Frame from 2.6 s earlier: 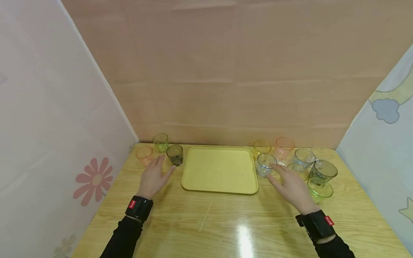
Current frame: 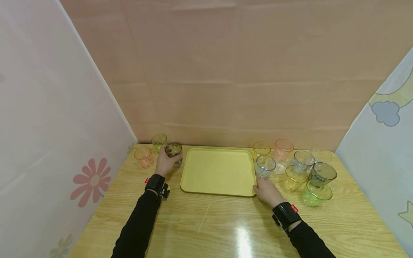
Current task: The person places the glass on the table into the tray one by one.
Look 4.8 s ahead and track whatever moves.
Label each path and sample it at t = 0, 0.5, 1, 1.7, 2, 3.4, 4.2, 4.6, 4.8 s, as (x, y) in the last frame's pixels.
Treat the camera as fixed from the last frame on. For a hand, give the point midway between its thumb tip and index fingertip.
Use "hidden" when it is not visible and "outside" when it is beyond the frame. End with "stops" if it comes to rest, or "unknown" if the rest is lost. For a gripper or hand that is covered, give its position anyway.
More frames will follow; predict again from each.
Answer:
dark smoky gray glass: (174, 153) (183, 148) (193, 149) stops
left hand: (176, 151) (185, 146) (196, 147) (195, 147) (195, 147) (158, 147) (143, 150) (140, 154) (142, 157)

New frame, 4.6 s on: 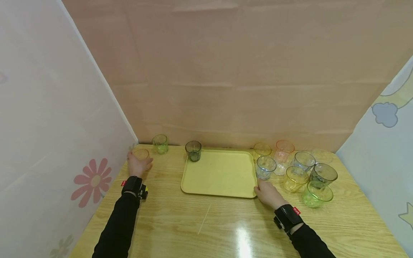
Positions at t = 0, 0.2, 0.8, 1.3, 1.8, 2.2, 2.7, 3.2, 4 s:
translucent pink glass: (142, 157) (142, 157) (150, 157) (164, 155) (178, 158) (185, 162) (189, 163) stops
left hand: (141, 155) (143, 158) (153, 154) (167, 155) (183, 159) (189, 163) (192, 163) stops

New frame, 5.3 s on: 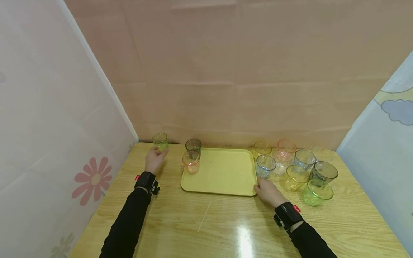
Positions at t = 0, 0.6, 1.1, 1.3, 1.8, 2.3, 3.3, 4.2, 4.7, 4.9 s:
translucent green glass: (161, 142) (160, 142) (161, 142) (161, 142) (159, 146) (156, 152) (164, 162) (185, 175) stops
left hand: (163, 148) (160, 143) (160, 140) (160, 140) (159, 143) (157, 148) (168, 160) (191, 175) stops

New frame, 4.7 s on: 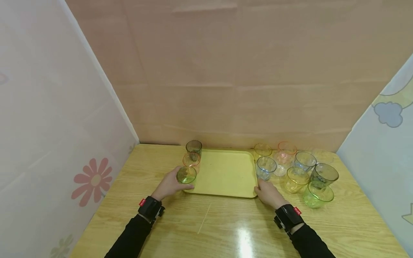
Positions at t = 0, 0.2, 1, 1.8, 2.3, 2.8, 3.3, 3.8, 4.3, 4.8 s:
left hand: (193, 179) (193, 179) (192, 178) (191, 180) (191, 180) (183, 180) (178, 171) (184, 173) (187, 177) (186, 178)
right hand: (260, 191) (260, 190) (261, 190) (261, 190) (261, 190) (261, 190) (262, 191) (262, 191) (262, 189) (288, 176)

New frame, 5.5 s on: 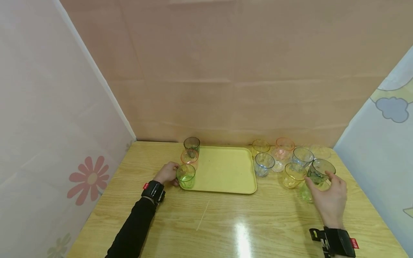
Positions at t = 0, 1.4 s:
translucent green glass: (315, 188) (321, 180)

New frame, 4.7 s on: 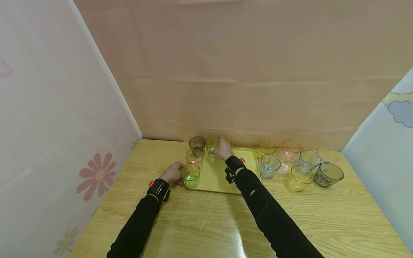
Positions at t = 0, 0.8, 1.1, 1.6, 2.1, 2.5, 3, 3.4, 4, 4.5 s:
right hand: (216, 144) (218, 146) (222, 147) (228, 150) (256, 151) (288, 155) (310, 169) (309, 176) (307, 177) (307, 174)

